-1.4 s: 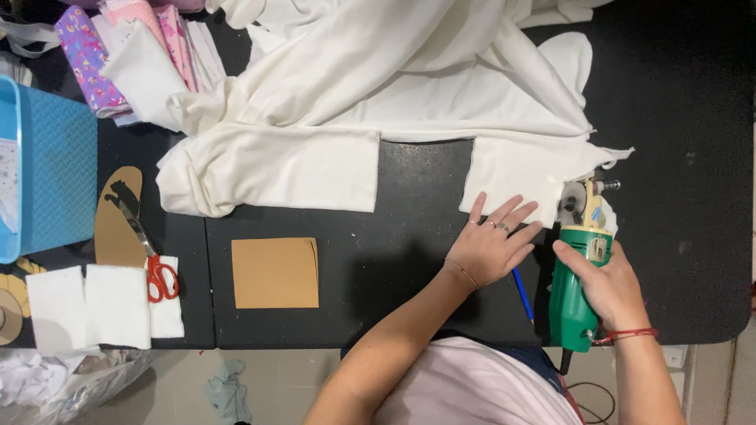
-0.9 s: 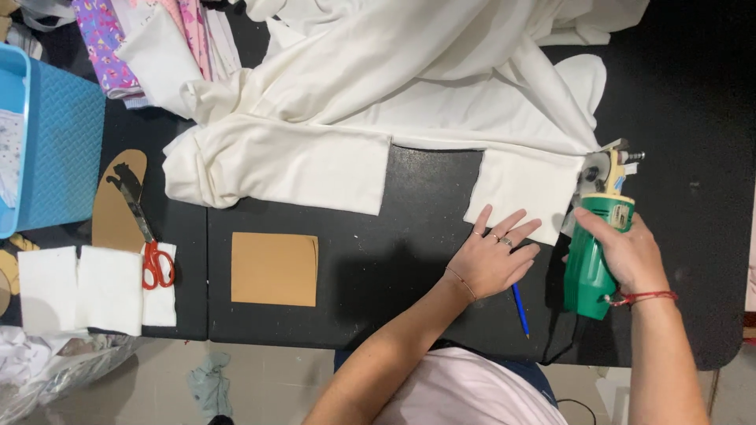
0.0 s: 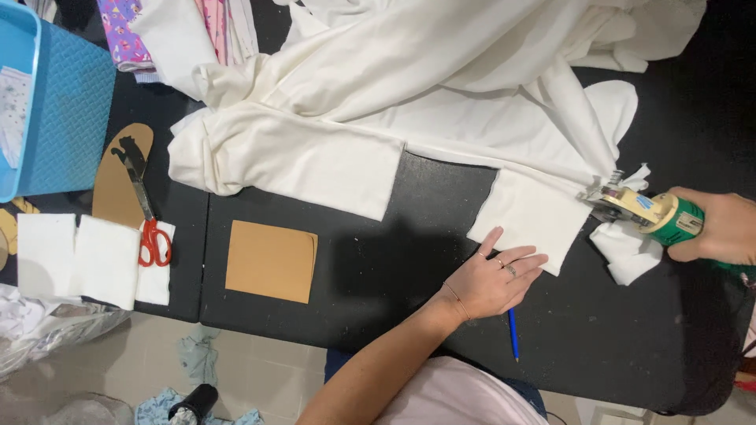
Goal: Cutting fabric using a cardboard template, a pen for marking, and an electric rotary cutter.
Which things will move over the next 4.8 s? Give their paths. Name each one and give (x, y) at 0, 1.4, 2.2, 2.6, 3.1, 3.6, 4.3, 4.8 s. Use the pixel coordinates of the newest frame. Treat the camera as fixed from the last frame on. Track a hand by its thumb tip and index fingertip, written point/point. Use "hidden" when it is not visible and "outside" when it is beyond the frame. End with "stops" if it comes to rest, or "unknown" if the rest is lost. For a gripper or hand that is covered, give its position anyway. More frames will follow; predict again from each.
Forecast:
green electric rotary cutter: (656, 215) (566, 206) (625, 294) hidden hidden hidden hidden hidden
white fabric square: (532, 220) (483, 269) outside outside (2, 336) (31, 311) outside outside
white fabric square: (106, 262) (106, 262) (106, 262) (106, 262) (106, 262) (109, 256) (202, 269) (216, 263)
stack of white fabric squares: (46, 255) (46, 255) (46, 255) (46, 255) (46, 255) (46, 255) (37, 250) (16, 252)
left hand: (528, 284)/(540, 271) (507, 296)/(511, 290) (317, 359)/(299, 363) (126, 382)/(106, 386) (57, 310)/(47, 296) (65, 274)/(49, 278) outside outside
right hand: (670, 253)/(658, 211) (578, 249)/(584, 194) (596, 307)/(640, 302) (233, 370)/(248, 289) (198, 283)/(214, 268) (215, 264)/(226, 251) (157, 278)/(165, 258) (172, 268)/(185, 253)

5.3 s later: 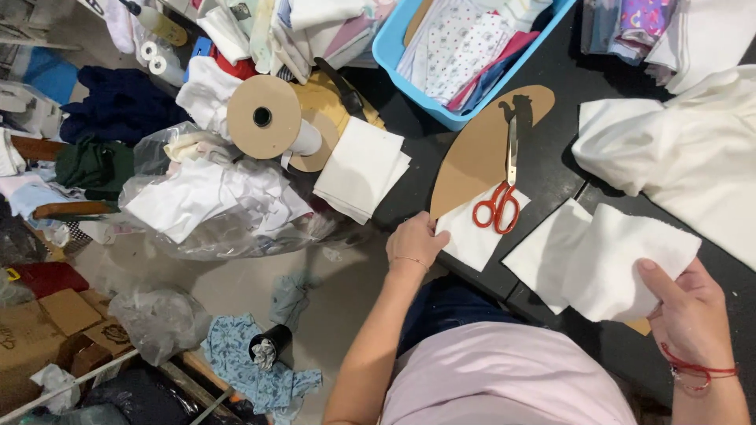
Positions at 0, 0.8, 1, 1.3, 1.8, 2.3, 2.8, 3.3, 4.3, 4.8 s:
white fabric square: (628, 264) (555, 246) (500, 249) (488, 238) (498, 260) (498, 275) (458, 249) (429, 205) (422, 188) (422, 188)
stack of white fabric squares: (361, 169) (361, 169) (361, 169) (361, 169) (361, 169) (361, 169) (361, 169) (361, 169) (433, 241) (443, 239)
white fabric square: (478, 228) (468, 243) (492, 252) (489, 240) (500, 262) (502, 276) (465, 251) (434, 209) hidden hidden
left hand: (458, 225)/(451, 213) (445, 271)/(459, 246) (425, 256)/(461, 237) (474, 265)/(471, 243) (463, 273)/(476, 257) (493, 302)/(460, 291) (443, 256)/(421, 236) (360, 220)/(353, 222) (428, 244)/(417, 230) (433, 246)/(420, 233)
right hand: (639, 264)/(642, 247) (592, 256)/(587, 216) (533, 249)/(529, 221) (525, 257)/(576, 200) (532, 273)/(528, 244) (514, 250)/(513, 202) (466, 270)/(461, 236) (443, 189)/(437, 158) (439, 264)/(444, 229) (451, 266)/(437, 220)

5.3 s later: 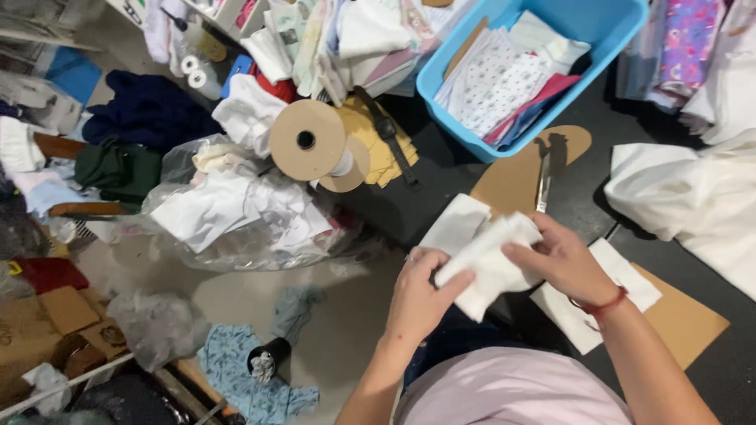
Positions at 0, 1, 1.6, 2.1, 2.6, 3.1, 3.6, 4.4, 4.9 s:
large white fabric sheet: (691, 207) (691, 207) (691, 207) (691, 207) outside outside outside outside outside
white fabric square: (597, 295) (597, 295) (625, 305) (599, 275) (573, 273) stops
white fabric square: (456, 224) (423, 209) (416, 216) stops
stack of white fabric squares: (490, 264) (404, 197) (401, 205) stops
left hand: (469, 276)/(450, 270) (401, 207)/(388, 180) (608, 290)/(597, 279) (682, 293)/(695, 282) (741, 272)/outside outside outside (739, 258)/(743, 260) (755, 196)/outside
right hand: (507, 250)/(509, 233) (660, 284)/(667, 270) (641, 307)/(656, 296) outside outside outside unknown

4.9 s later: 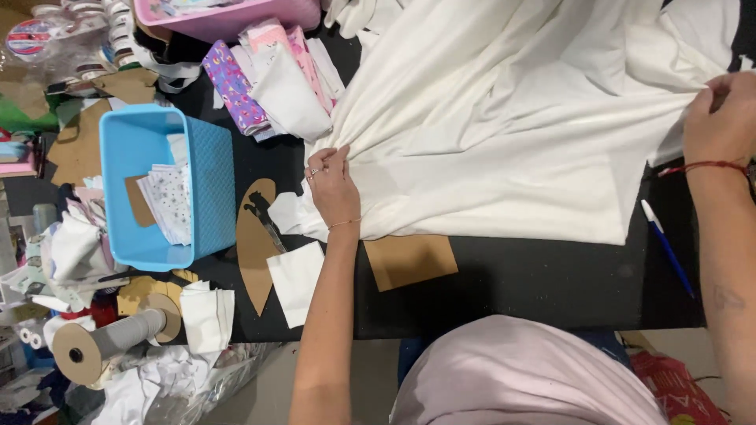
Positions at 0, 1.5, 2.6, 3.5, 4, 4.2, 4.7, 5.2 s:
large white fabric sheet: (520, 124) (494, 141) (488, 157) (477, 163) (474, 129) (423, 167) (498, 184) (499, 184)
square cardboard template: (411, 260) (411, 260) (450, 294) (257, 276) stops
left hand: (343, 160)/(347, 153) (381, 305)/(356, 282) (408, 316)/(400, 294) (319, 249)/(309, 245) (180, 181)/(188, 174) (61, 249)/(37, 227) (319, 297)/(330, 286) (331, 199)/(321, 182)
right hand: (707, 95)/(711, 88) (620, 246)/(613, 238) (602, 280)/(605, 280) unknown

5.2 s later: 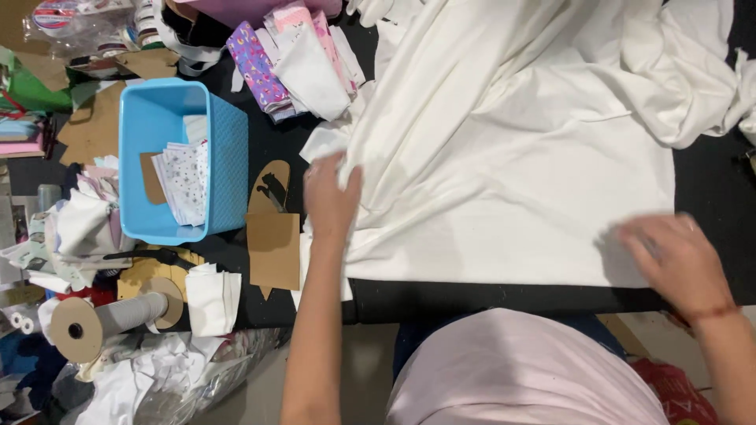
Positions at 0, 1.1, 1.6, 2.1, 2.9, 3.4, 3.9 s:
large white fabric sheet: (520, 153) (513, 146) (511, 141) (507, 202) (505, 211) (504, 181) (510, 181)
left hand: (355, 167)/(343, 152) (363, 204)/(351, 190) (348, 241)/(332, 240) (331, 332)/(350, 311) (350, 295)/(356, 284) (383, 103)/(365, 86) (349, 137)/(360, 85)
right hand: (628, 240)/(620, 231) (622, 136)/(635, 132) (683, 220)/(703, 221) (684, 375)/(681, 362) (661, 297)/(654, 293) (647, 114)/(677, 105) (681, 147)/(710, 134)

